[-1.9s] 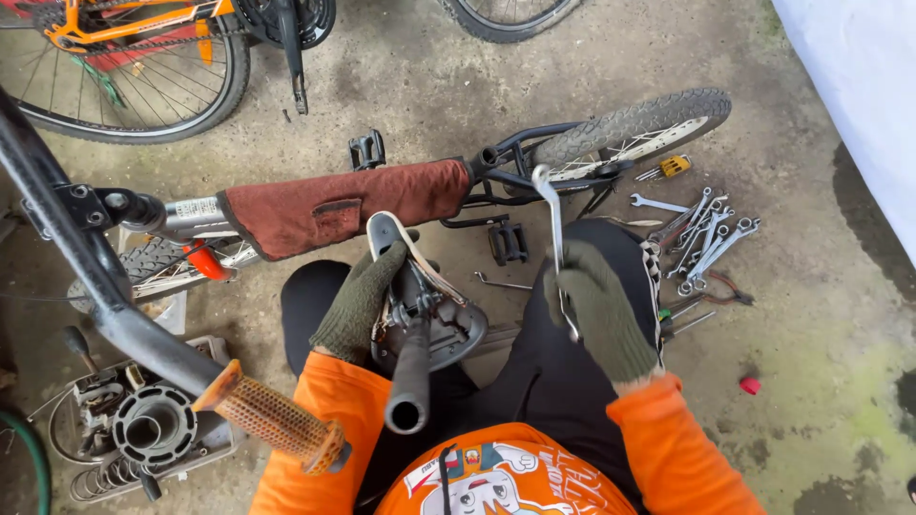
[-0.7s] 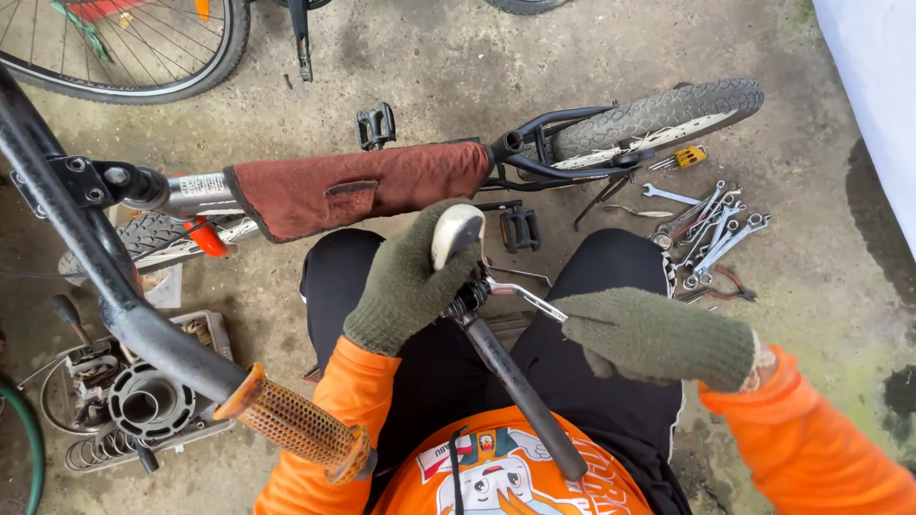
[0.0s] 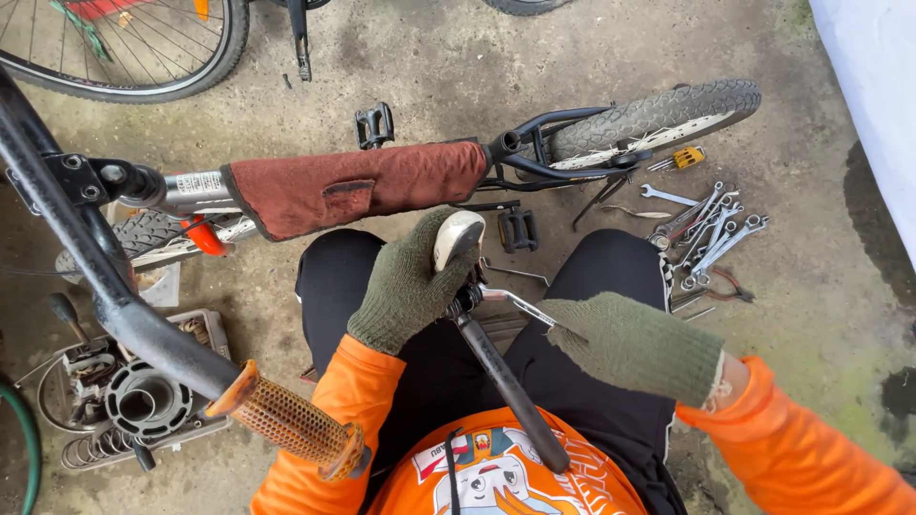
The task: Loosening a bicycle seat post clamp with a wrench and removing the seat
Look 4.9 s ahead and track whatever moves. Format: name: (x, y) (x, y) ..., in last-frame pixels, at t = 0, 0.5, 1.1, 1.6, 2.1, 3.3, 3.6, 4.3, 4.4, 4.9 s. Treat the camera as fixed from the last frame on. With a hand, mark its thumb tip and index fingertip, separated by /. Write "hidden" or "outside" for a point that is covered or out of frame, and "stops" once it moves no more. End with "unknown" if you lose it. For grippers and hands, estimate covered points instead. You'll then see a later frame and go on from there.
white bicycle saddle with metal seat post: (461, 296) (406, 269) (411, 275) (428, 280) (437, 285) (450, 296) (427, 278) (420, 279) (421, 276) (444, 285)
silver offset ring wrench: (551, 323) (477, 303) (512, 318) (530, 304) (545, 288) (541, 309) (511, 298) (493, 312) (491, 310) (529, 325)
left hand: (468, 233)/(465, 210) (388, 192)/(378, 178) (389, 218)/(396, 189) (413, 222)/(413, 202) (436, 229)/(430, 212) (462, 256)/(443, 217) (410, 216)/(398, 200) (395, 207)/(391, 185) (401, 204)/(392, 187) (462, 238)/(432, 200)
right hand: (563, 340)/(543, 320) (470, 312)/(473, 285) (526, 356)/(504, 311) (537, 319)/(527, 307) (570, 315)/(556, 306) (551, 322)/(546, 310) (517, 320)/(504, 282) (494, 334)/(484, 294) (494, 333)/(485, 295) (546, 359)/(530, 338)

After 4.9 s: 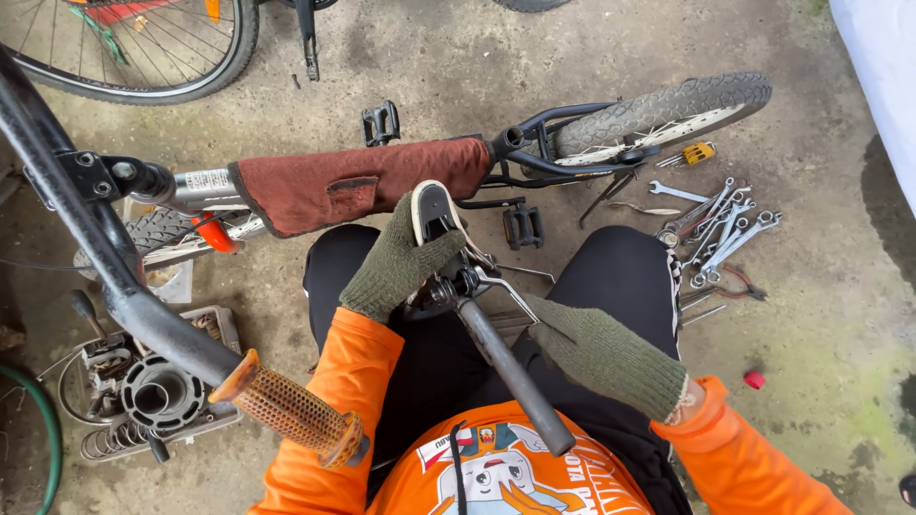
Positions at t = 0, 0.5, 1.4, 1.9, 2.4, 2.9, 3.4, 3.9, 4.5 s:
white bicycle saddle with metal seat post: (451, 279) (457, 255) (451, 233) (457, 229) (460, 233) (451, 227) (443, 247) (444, 275) (463, 275)
silver offset ring wrench: (535, 319) (508, 317) (514, 315) (513, 320) (508, 318) (504, 300) (504, 309) (535, 333) (564, 245)
left hand: (468, 232)/(439, 195) (429, 235)/(410, 194) (417, 223)/(391, 197) (481, 236)/(445, 226) (481, 238)/(452, 230) (435, 219)/(398, 208) (451, 195)/(426, 188) (494, 246)/(483, 224) (514, 208)/(494, 189)
right hand: (552, 353)/(536, 331) (513, 360)/(498, 287) (515, 352)/(514, 296) (509, 334)/(495, 284) (499, 353)/(493, 296) (501, 334)/(501, 277) (508, 345)/(495, 285) (533, 303)/(516, 345) (548, 240)/(539, 242)

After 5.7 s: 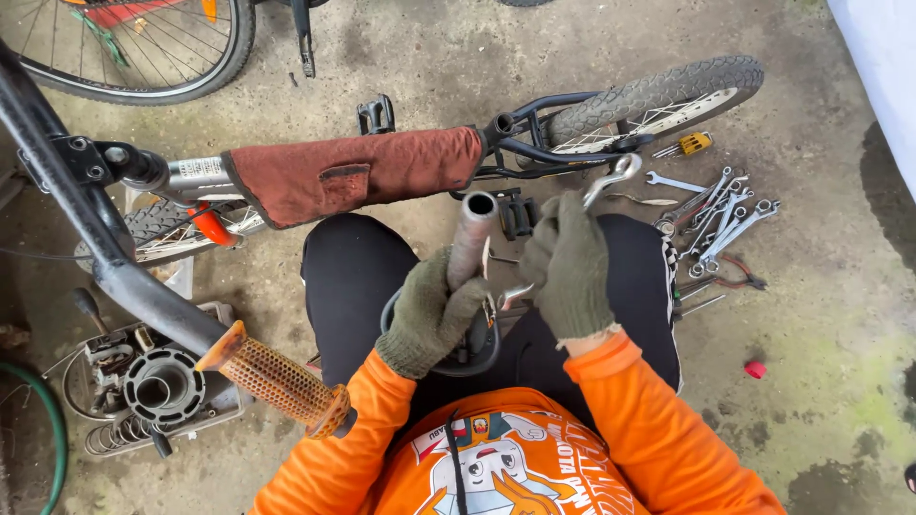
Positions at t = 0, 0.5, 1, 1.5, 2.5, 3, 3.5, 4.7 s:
white bicycle saddle with metal seat post: (455, 308) (460, 297) (465, 292) (465, 292) (467, 296) (465, 312) (463, 320) (458, 286)
silver offset ring wrench: (568, 229) (560, 316) (569, 297) (580, 302) (560, 288) (553, 262) (547, 218) (569, 304)
left hand: (498, 277)/(484, 270) (476, 231)/(465, 242) (481, 232)/(471, 242) (479, 230)/(470, 238) (483, 235)/(473, 242) (509, 246)/(487, 251) (536, 291)/(509, 286) (463, 250)/(457, 235)
right hand: (569, 197)/(554, 214) (536, 295)/(529, 321) (551, 273)/(540, 299) (557, 281)/(550, 303) (528, 273)/(526, 295) (536, 243)/(526, 276) (529, 234)/(528, 234) (513, 280)/(512, 260)

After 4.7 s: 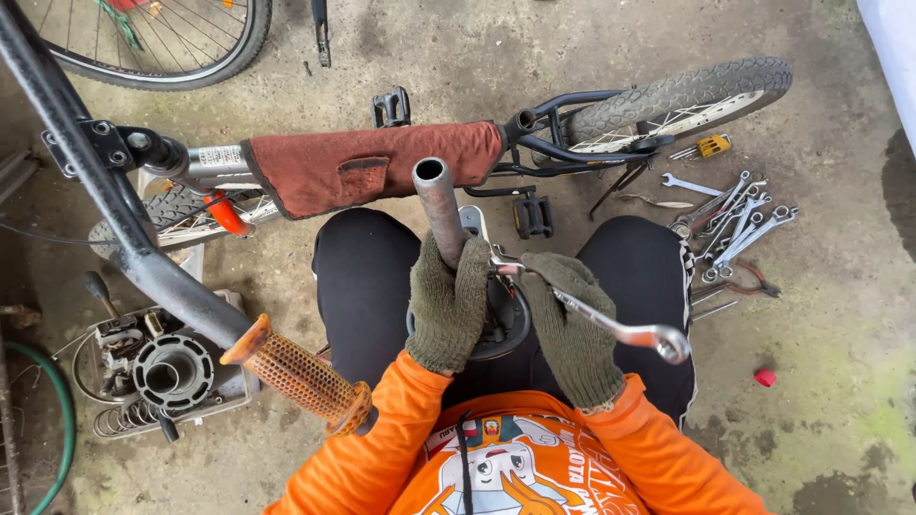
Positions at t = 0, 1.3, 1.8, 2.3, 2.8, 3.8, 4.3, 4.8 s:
white bicycle saddle with metal seat post: (472, 286) (463, 284) (475, 301) (473, 306) (476, 309) (457, 285) (458, 288) (472, 298)
silver offset ring wrench: (584, 308) (541, 342) (568, 240) (539, 223) (564, 245) (553, 332) (534, 344) (562, 293)
left hand: (479, 250)/(472, 234) (481, 231)/(470, 243) (530, 290)/(505, 287) (513, 305)/(507, 289) (496, 280)/(492, 283) (456, 240)/(458, 243) (467, 244)/(464, 243) (517, 262)/(493, 276)
right hand: (527, 282)/(528, 261) (501, 307)/(495, 289) (521, 258)/(514, 248) (500, 271)/(494, 263) (538, 234)/(520, 251) (504, 297)/(500, 277) (491, 306)/(490, 285) (509, 271)/(511, 268)

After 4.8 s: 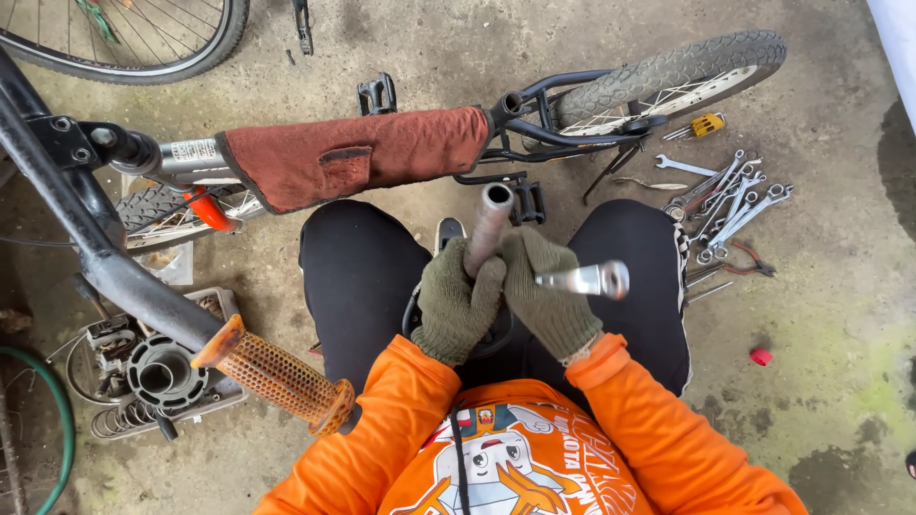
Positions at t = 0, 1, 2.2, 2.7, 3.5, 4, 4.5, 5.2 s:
white bicycle saddle with metal seat post: (461, 290) (444, 265) (480, 285) (485, 293) (465, 267) (478, 288) (487, 286) (464, 275)
silver offset ring wrench: (551, 282) (510, 331) (554, 228) (548, 233) (568, 298) (576, 233) (554, 215) (532, 340)
left hand: (505, 252)/(482, 267) (431, 185)/(441, 215) (526, 289)/(513, 276) (526, 297)/(531, 285) (454, 206)/(464, 228) (515, 265)/(498, 257) (527, 273)/(513, 269) (480, 219)/(480, 233)
right hand: (497, 261)/(498, 258) (482, 354)/(488, 364) (608, 176)/(593, 190) (569, 165)/(565, 182) (552, 286)/(552, 297) (605, 175)/(598, 169) (550, 164)/(558, 153) (500, 354)/(494, 345)

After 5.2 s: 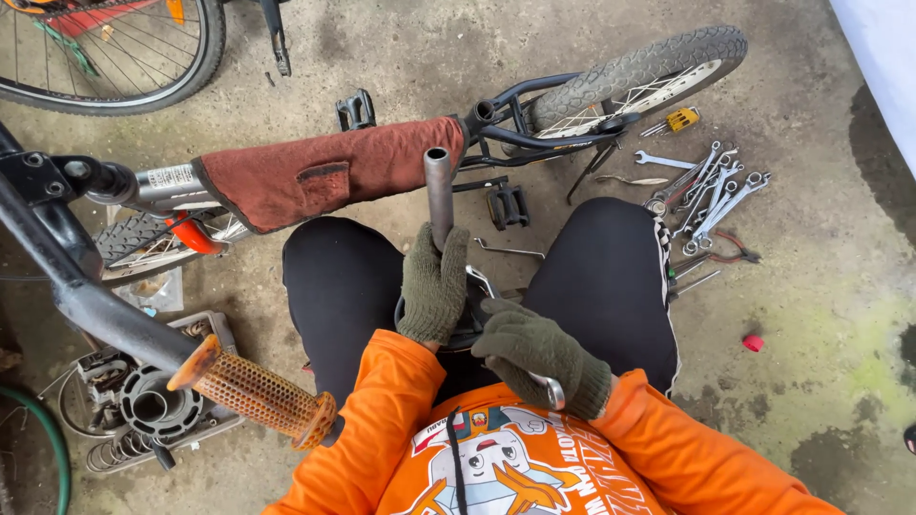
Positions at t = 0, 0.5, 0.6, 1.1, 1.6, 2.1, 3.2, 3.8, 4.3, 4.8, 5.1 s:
white bicycle saddle with metal seat post: (448, 283) (461, 293) (457, 291) (457, 291) (456, 289) (465, 293) (482, 291) (454, 275) (463, 282) (474, 288) (475, 290)
silver offset ring wrench: (515, 343) (540, 310) (529, 321) (513, 352) (558, 345) (570, 244) (532, 212) (505, 317) (560, 336) (571, 239) (560, 227)
left hand: (459, 226)/(462, 240) (476, 245)/(470, 255) (473, 242)/(471, 251) (463, 235)/(472, 236) (448, 227)/(456, 242) (479, 262)/(476, 256) (511, 275)/(514, 259) (455, 208)/(457, 228) (434, 215)/(455, 229) (495, 259)/(491, 268) (511, 258)/(495, 264)
right hand: (484, 359)/(478, 350) (521, 289)/(503, 291) (505, 315)/(490, 314) (478, 379)/(469, 365) (539, 338)/(523, 337) (598, 205)/(590, 206) (535, 162)/(526, 185) (468, 315)/(483, 324) (539, 343)/(541, 351) (588, 189)/(580, 182) (576, 174)/(566, 166)

